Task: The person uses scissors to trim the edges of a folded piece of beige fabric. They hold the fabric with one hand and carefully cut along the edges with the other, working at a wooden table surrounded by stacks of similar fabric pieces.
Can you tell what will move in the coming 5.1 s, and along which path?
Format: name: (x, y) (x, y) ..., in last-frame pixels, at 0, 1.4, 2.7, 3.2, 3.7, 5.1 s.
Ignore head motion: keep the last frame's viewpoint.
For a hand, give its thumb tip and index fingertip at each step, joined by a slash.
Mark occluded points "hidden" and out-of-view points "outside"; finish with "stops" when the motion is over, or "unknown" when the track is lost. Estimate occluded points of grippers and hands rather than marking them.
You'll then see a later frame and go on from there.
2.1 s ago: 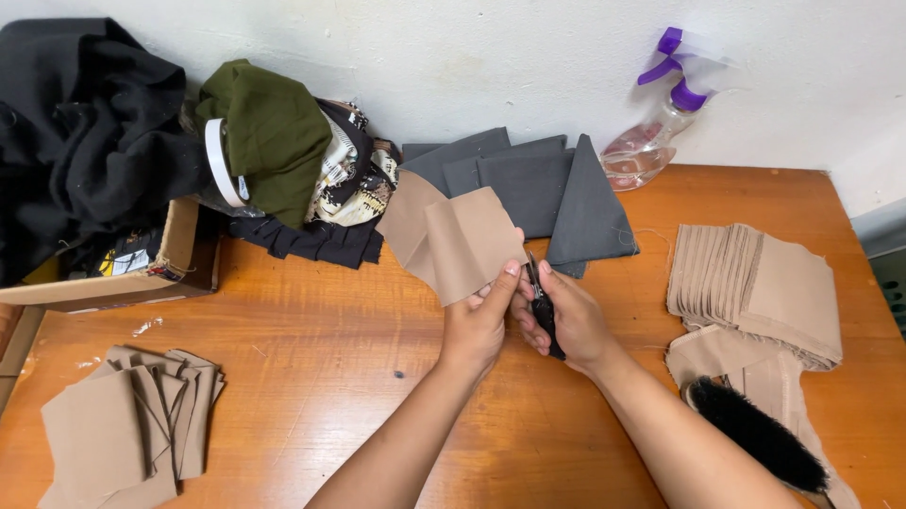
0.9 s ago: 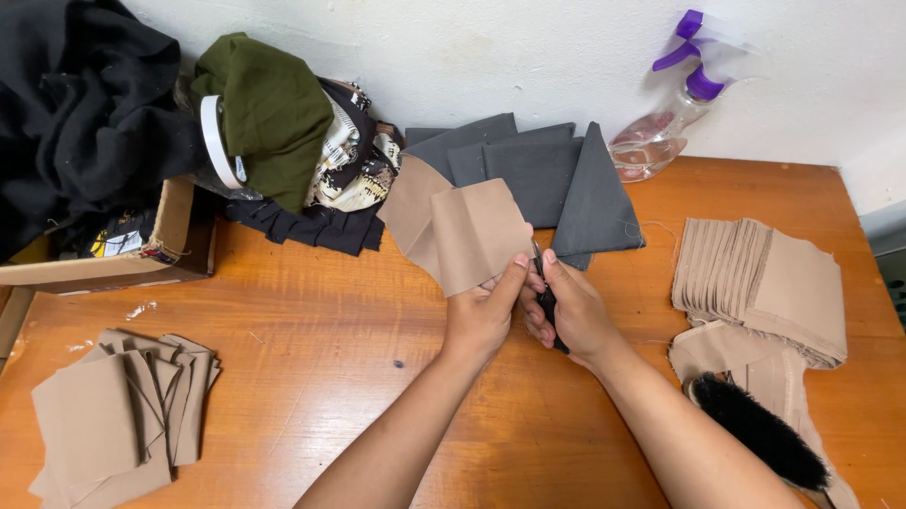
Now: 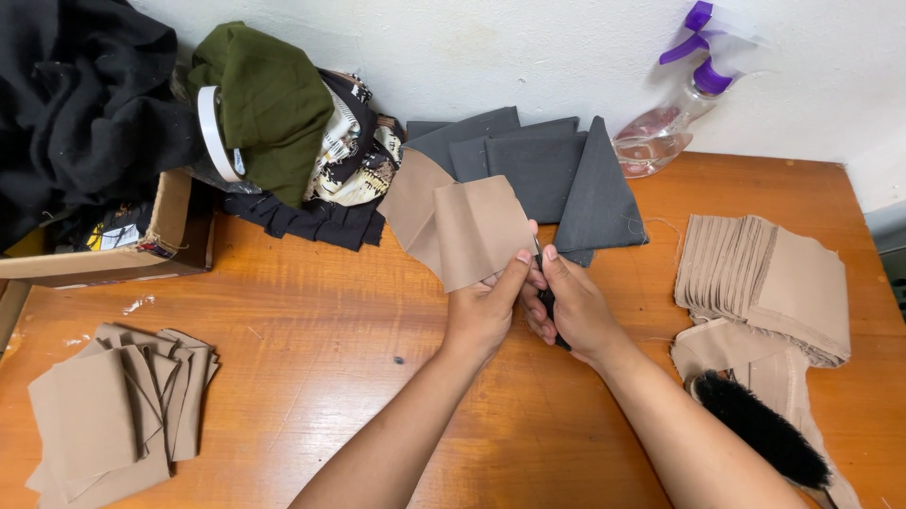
left hand: (527, 251)/(542, 246) (533, 253)/(544, 261) (532, 255)/(552, 274) (526, 247)/(558, 289) (524, 247)/(558, 306) (527, 245)/(561, 302)

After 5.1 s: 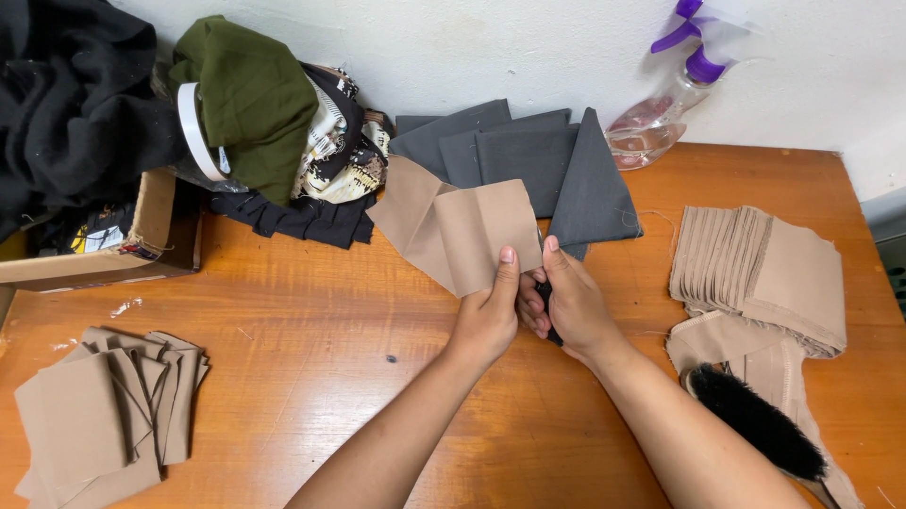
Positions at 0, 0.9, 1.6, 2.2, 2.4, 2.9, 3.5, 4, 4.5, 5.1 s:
black thread scissors: (544, 291) (548, 289) (551, 289) (551, 289) (550, 289) (554, 287) (557, 293) (556, 294) (555, 300) (565, 284)
left hand: (518, 241)/(553, 298) (526, 242)/(556, 290) (528, 245)/(556, 290) (528, 249)/(556, 292) (528, 249)/(557, 293) (528, 252)/(558, 295) (531, 254)/(560, 297) (531, 258)/(558, 299) stops
right hand: (550, 235)/(537, 279) (554, 235)/(540, 278) (557, 229)/(533, 285) (559, 229)/(521, 273) (557, 230)/(518, 273) (560, 235)/(524, 276) (570, 227)/(535, 273) (572, 227)/(537, 275) (573, 223)/(539, 267) (579, 230)/(540, 263)

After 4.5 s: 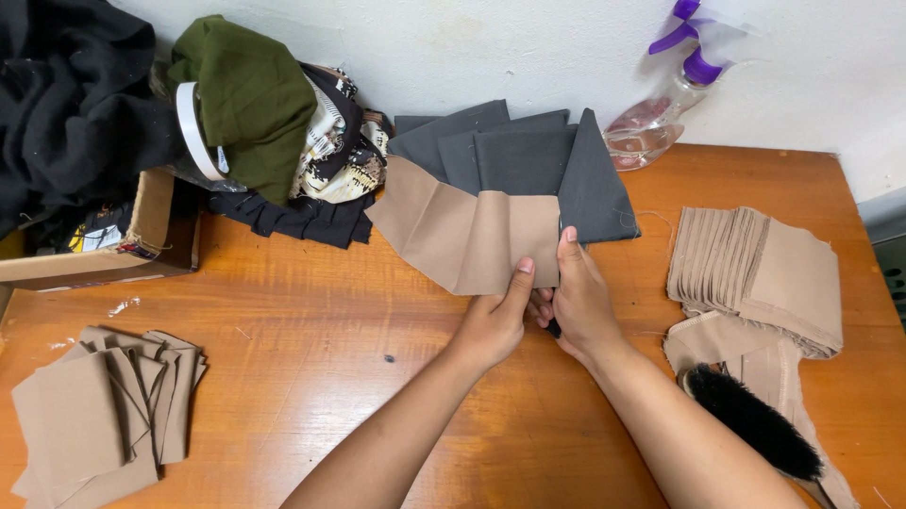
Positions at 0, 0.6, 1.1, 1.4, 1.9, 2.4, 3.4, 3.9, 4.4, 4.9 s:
black thread scissors: (553, 300) (563, 283) (563, 283) (563, 284) (564, 282) (566, 278) stops
left hand: (529, 259)/(556, 301) (533, 260)/(561, 302) (535, 262)/(561, 304) (539, 262)/(560, 304) (543, 260)/(561, 307) (539, 259)/(563, 306) (534, 262)/(565, 296) (534, 265)/(565, 291) (537, 270)/(566, 287) (539, 262)/(569, 283)
right hand: (572, 223)/(537, 267) (578, 230)/(538, 262) (581, 234)/(539, 262) (583, 233)/(537, 263) (581, 233)/(537, 263) (583, 235)/(540, 256) (577, 230)/(544, 273) (574, 226)/(541, 270) (573, 226)/(541, 270) (587, 224)/(566, 271)

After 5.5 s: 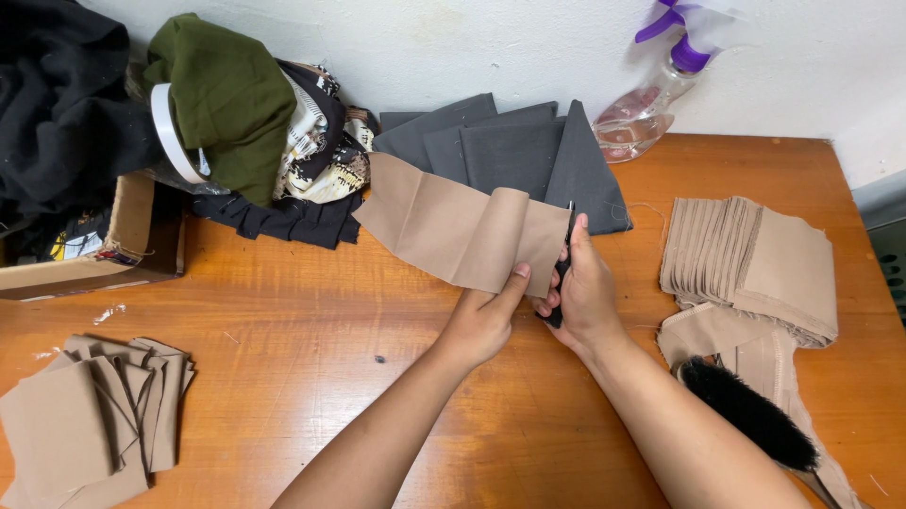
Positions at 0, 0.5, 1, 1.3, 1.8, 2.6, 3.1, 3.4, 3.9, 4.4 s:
beige fabric strip: (460, 232) (461, 231) (461, 232) (461, 231) (461, 232) (460, 231) (459, 230) (455, 227) (449, 220) (474, 218)
left hand: (542, 267)/(553, 251) (542, 270)/(553, 251) (542, 271)/(552, 252) (541, 271)/(555, 257) (544, 269)/(554, 248) (543, 269)/(552, 247) (546, 264)/(555, 243) (524, 258)/(527, 236) (465, 225)/(477, 199) (434, 219)/(447, 188)
right hand: (585, 215)/(560, 266) (589, 215)/(560, 269) (587, 217)/(550, 266) (583, 218)/(545, 263) (589, 217)/(560, 265) (587, 220)/(548, 264) (589, 215)/(563, 263) (581, 216)/(550, 244) (518, 250)/(528, 243) (567, 239)/(566, 247)

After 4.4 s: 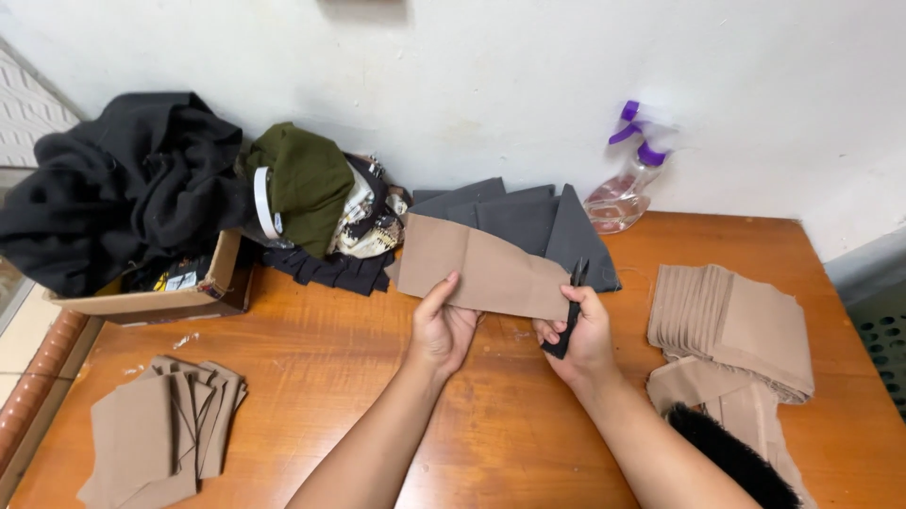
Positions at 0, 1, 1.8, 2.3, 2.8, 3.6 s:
beige fabric strip: (484, 271) (481, 284) (447, 479) outside outside outside
black thread scissors: (571, 311) (567, 321) outside outside outside outside
left hand: (452, 271)/(464, 248) (418, 260)/(444, 244) (383, 446)/(389, 407) outside/(586, 455) outside outside
right hand: (560, 291)/(559, 298) (562, 321)/(546, 292) outside outside outside outside

